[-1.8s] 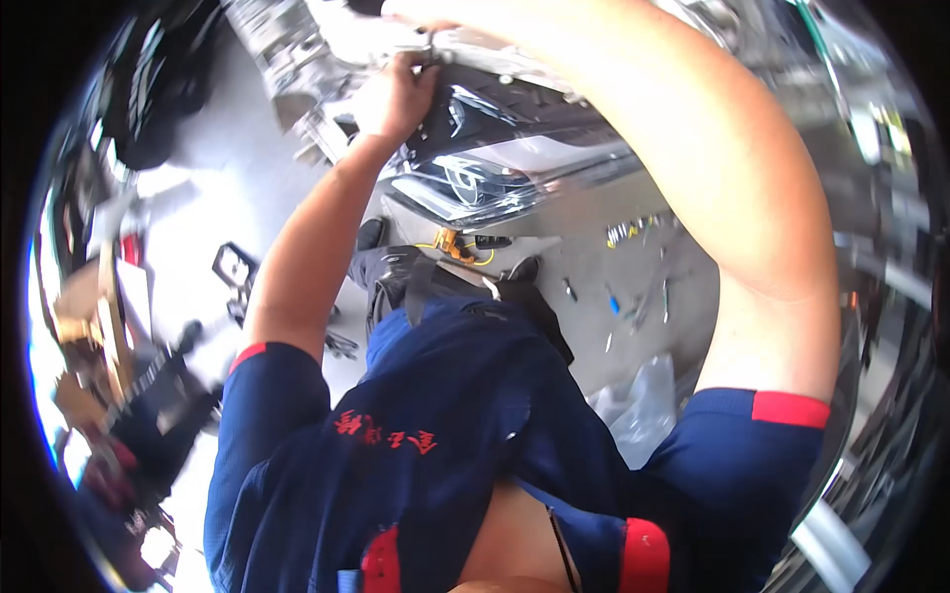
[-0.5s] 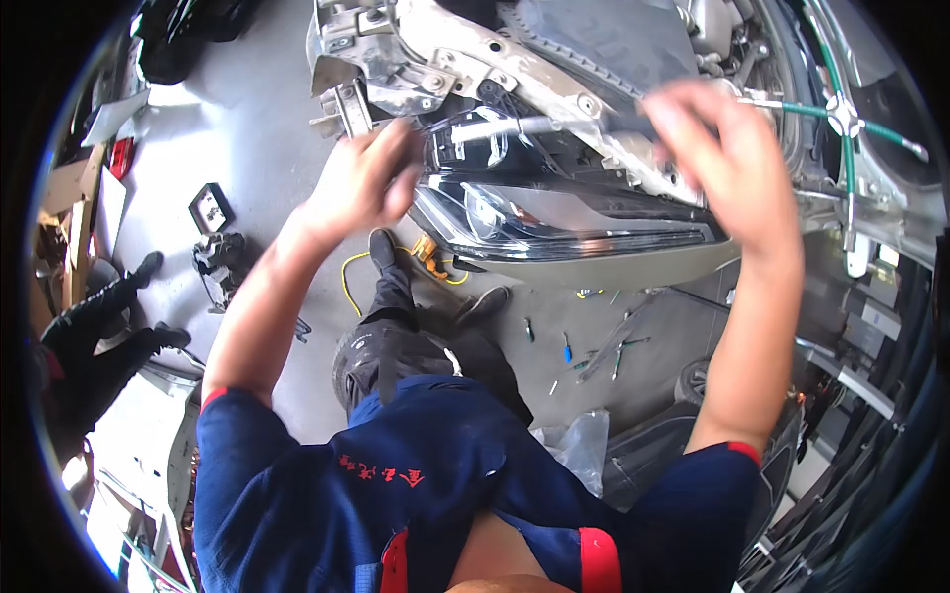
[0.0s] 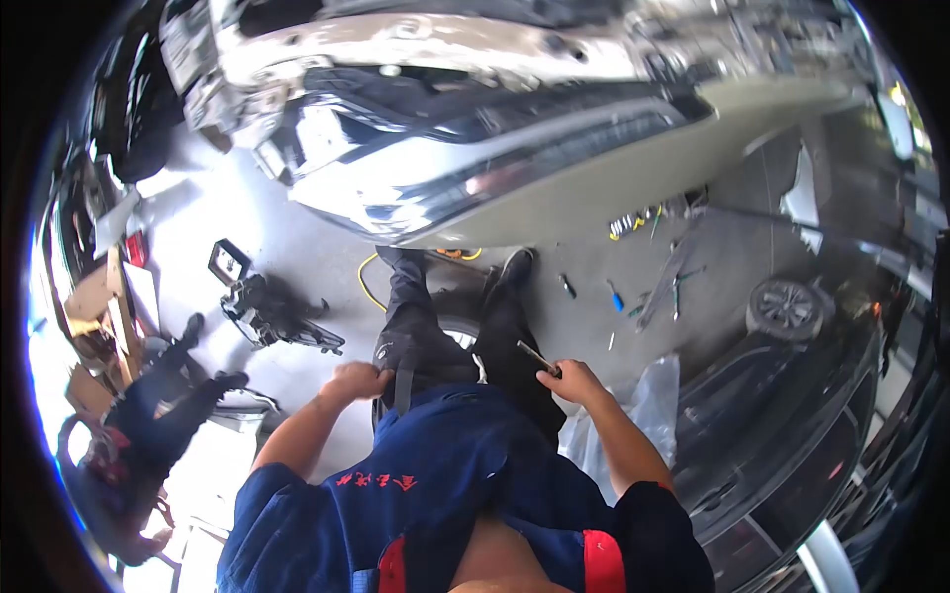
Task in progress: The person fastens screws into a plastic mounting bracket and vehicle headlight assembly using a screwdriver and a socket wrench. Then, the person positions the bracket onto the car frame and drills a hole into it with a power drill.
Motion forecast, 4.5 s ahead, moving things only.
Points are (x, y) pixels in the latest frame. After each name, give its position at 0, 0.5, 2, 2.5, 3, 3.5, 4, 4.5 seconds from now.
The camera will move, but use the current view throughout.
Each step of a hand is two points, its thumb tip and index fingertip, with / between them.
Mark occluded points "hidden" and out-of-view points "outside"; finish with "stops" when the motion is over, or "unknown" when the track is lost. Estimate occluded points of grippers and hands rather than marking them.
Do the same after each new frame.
ratchet socket wrench with black handle: (540, 360) (573, 420) (588, 286) (581, 279) (500, 275) (440, 248) (430, 237) (428, 225)
left hand: (387, 373)/(373, 380) (436, 450)/(430, 447) (510, 239)/(513, 233) (514, 236)/(514, 243) (454, 215)/(460, 216) (371, 192)/(388, 188) (365, 184)/(400, 177) (367, 180)/(390, 162)
right hand: (538, 375)/(553, 376) (570, 438)/(574, 442) (588, 281)/(586, 276) (580, 276)/(576, 266) (494, 268)/(490, 265) (421, 252)/(423, 231) (411, 245)/(420, 228) (413, 234)/(412, 218)

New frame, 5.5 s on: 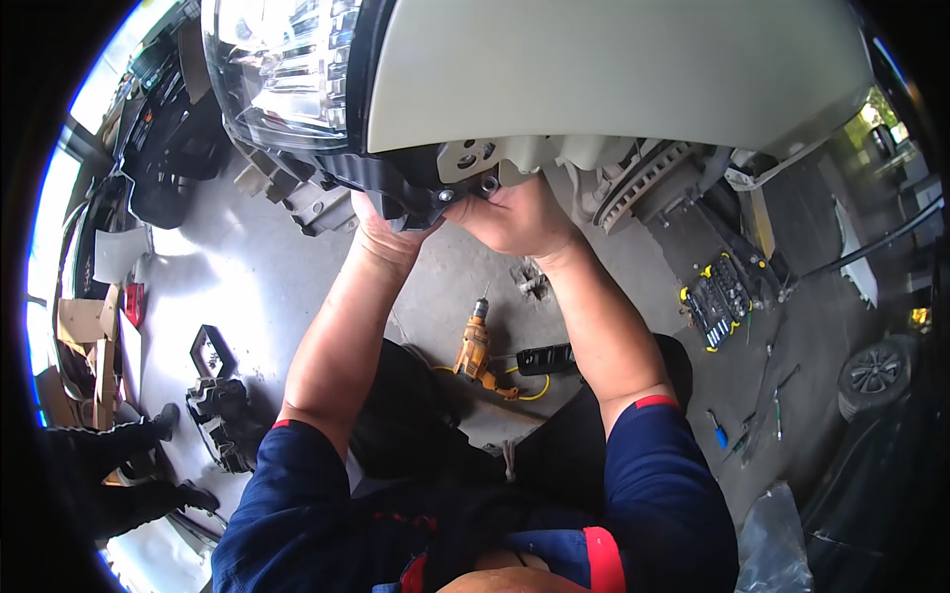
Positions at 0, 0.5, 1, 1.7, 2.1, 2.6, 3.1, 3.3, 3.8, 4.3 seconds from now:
ratchet socket wrench with black handle: (488, 184) (495, 252) (500, 310) (514, 350) (537, 435) (536, 428) (545, 425) stops
black plastic mounting bracket: (545, 359) (545, 359) (545, 359) (545, 359) (545, 359) (545, 359) (550, 359) (535, 329) (561, 229) (543, 219)
left hand: (361, 140)/(412, 108) (438, 149)/(431, 112) (469, 159)/(455, 106) (362, 130)/(428, 92) (390, 116)/(459, 96) (407, 112)/(430, 115) (361, 130)/(378, 117) (397, 123)/(427, 116) (412, 144)/(418, 101) (466, 144)/(441, 91)
right hand: (432, 215)/(427, 157) (436, 217)/(435, 159) (431, 209)/(445, 186) (539, 265)/(525, 286) (549, 390)/(541, 400) (539, 394)/(543, 395) (558, 355)/(570, 363) (554, 330)/(551, 329) (647, 259)/(632, 220) (627, 230)/(611, 198)

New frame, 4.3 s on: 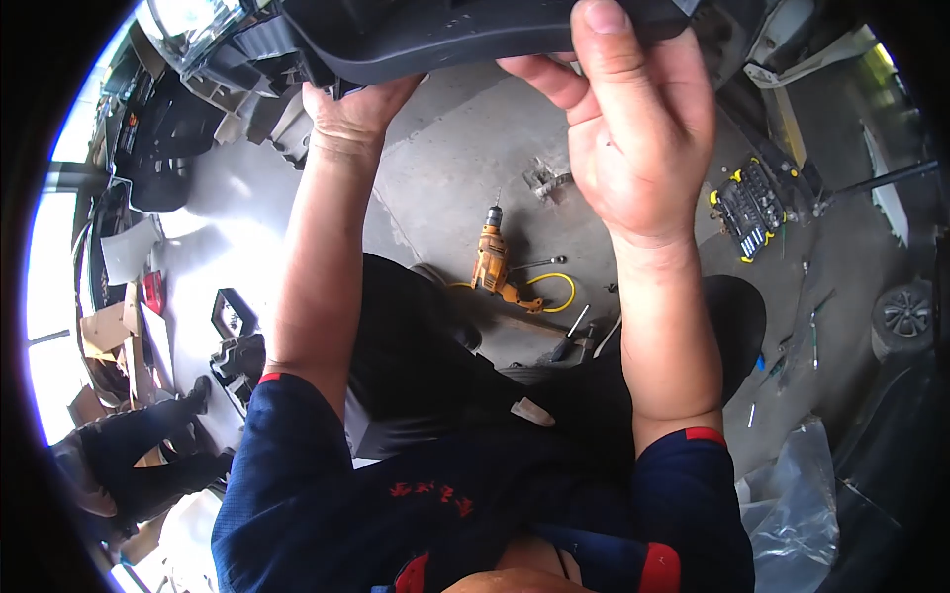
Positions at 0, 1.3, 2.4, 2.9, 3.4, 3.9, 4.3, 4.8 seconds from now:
black plastic mounting bracket: (490, 30) (473, 6) (440, 11) (439, 14) (427, 16) (442, 3) outside outside
right hand: (595, 4)/outside outside outside outside outside outside outside outside

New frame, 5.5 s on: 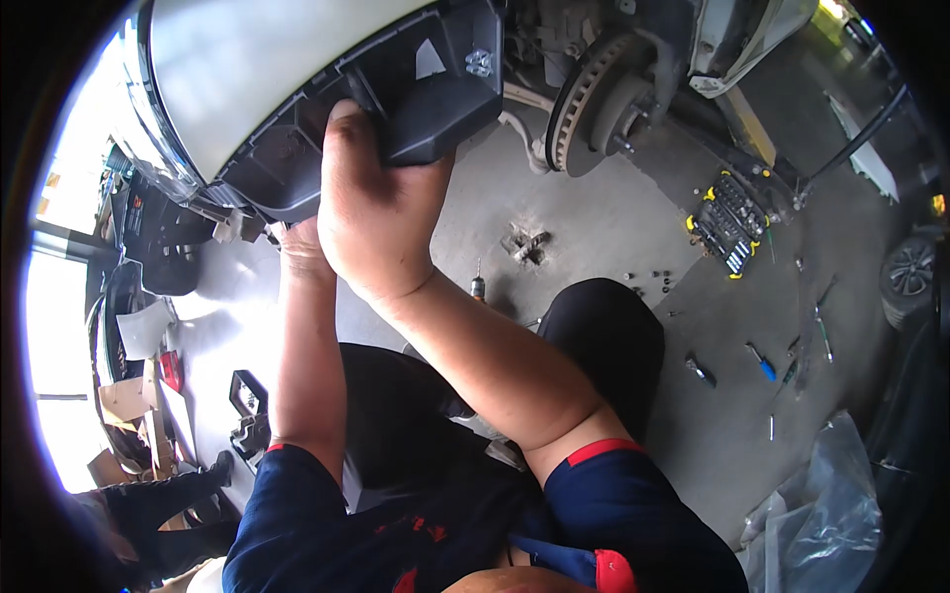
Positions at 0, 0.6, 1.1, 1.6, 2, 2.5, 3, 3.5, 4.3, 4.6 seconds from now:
black plastic mounting bracket: (364, 116) (355, 127) (372, 120) (369, 118) (360, 139) (355, 141) (358, 144) (367, 126) (467, 172) (497, 218)
left hand: (389, 109)/(353, 109) (364, 113)/(328, 113) (438, 105)/(399, 102) (439, 109)/(410, 100) (380, 110)/(346, 110) (346, 118)/(315, 110) (347, 122)/(317, 109) (334, 146)/(312, 127) (280, 148)/(303, 127) (281, 150)/(292, 121)
right hand: (343, 117)/(341, 115) (333, 102)/(337, 83) (356, 116)/(350, 149) (362, 119)/(353, 148) (333, 118)/(336, 118) (333, 120)/(346, 92) (337, 117)/(340, 102) (359, 121)/(352, 147) (469, 170)/(473, 121) (493, 215)/(501, 184)

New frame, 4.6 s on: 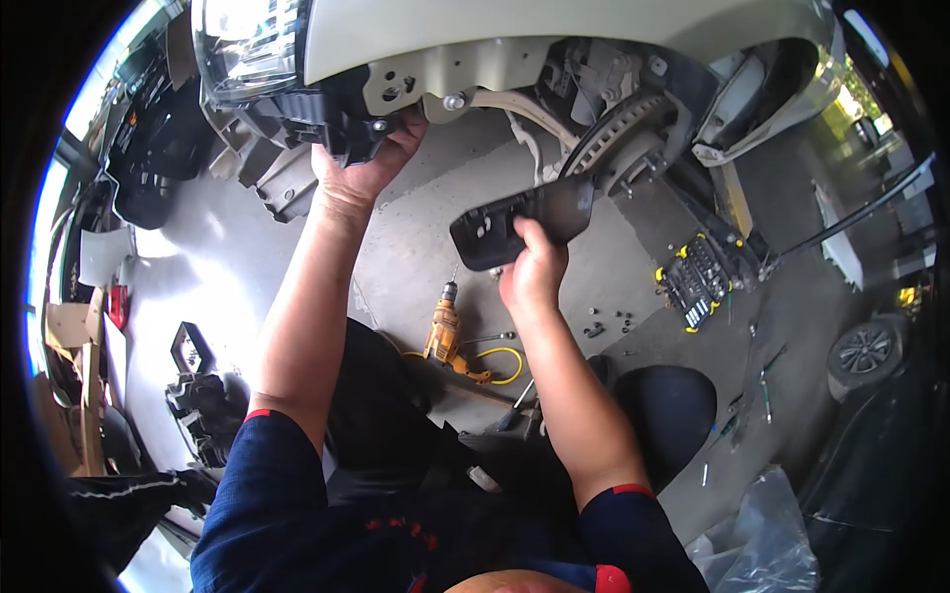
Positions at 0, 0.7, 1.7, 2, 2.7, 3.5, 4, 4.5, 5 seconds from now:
black plastic mounting bracket: (520, 222) (547, 254) (587, 247) (574, 248) (575, 258) (578, 265) (571, 265) (540, 269) (419, 267)
left hand: (338, 94)/(367, 70) (336, 91)/(369, 68) (531, 257)/(548, 240) (515, 244)/(513, 246) (536, 249)/(512, 246) (518, 224)/(531, 207) (507, 222)/(519, 207) (515, 270)/(524, 242) (404, 269)/(403, 249)
right hand: (519, 219)/(529, 194) (556, 255)/(549, 243) (582, 261)/(583, 244) (596, 257)/(600, 228) (595, 280)/(598, 218) (597, 275)/(612, 253) (585, 277)/(607, 252) (547, 255)/(545, 253) (461, 375)/(473, 353)

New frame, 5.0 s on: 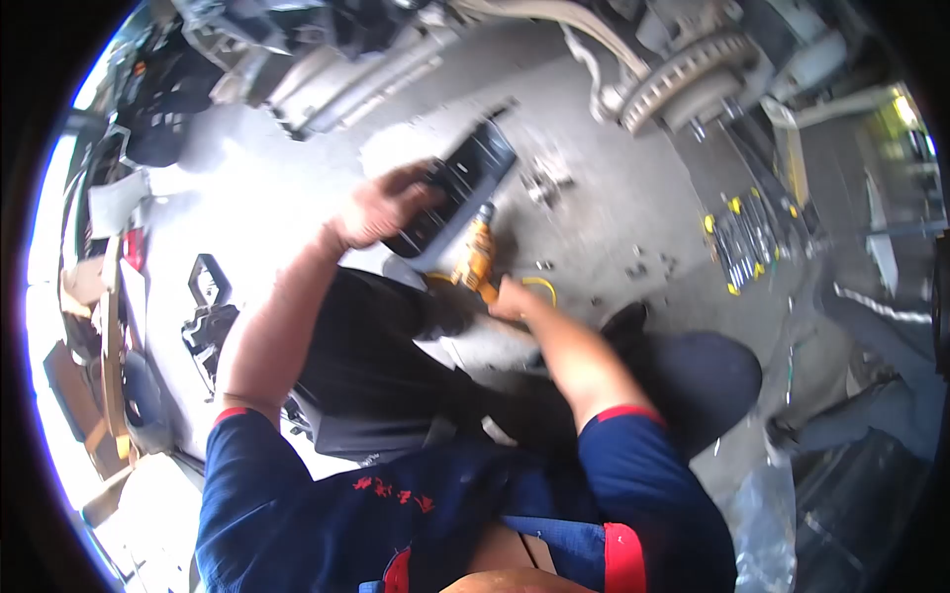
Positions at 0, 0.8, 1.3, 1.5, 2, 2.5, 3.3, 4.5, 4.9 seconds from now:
black plastic mounting bracket: (453, 190) (465, 200) (461, 221) (465, 229) (510, 260) (555, 308) (494, 257) stops
yellow corded power drill: (475, 258) (469, 279) (510, 250) (582, 229) (601, 305) (769, 441) (624, 430) (611, 421) (608, 423)
left hand: (434, 192)/(434, 168) (408, 167)/(461, 164) (418, 209)/(471, 180) (437, 243)/(484, 210) (502, 261)/(508, 260) (541, 317)/(571, 284) (446, 264)/(438, 220) (457, 261)/(461, 209) (455, 261)/(461, 209)
right hand: (491, 307)/(506, 284) (477, 311)/(489, 271) (488, 247)/(494, 252) (557, 259)/(558, 248) (586, 303)/(584, 309) (698, 473)/(723, 429) (612, 490)/(629, 447) (597, 484)/(616, 440) (599, 482)/(612, 444)

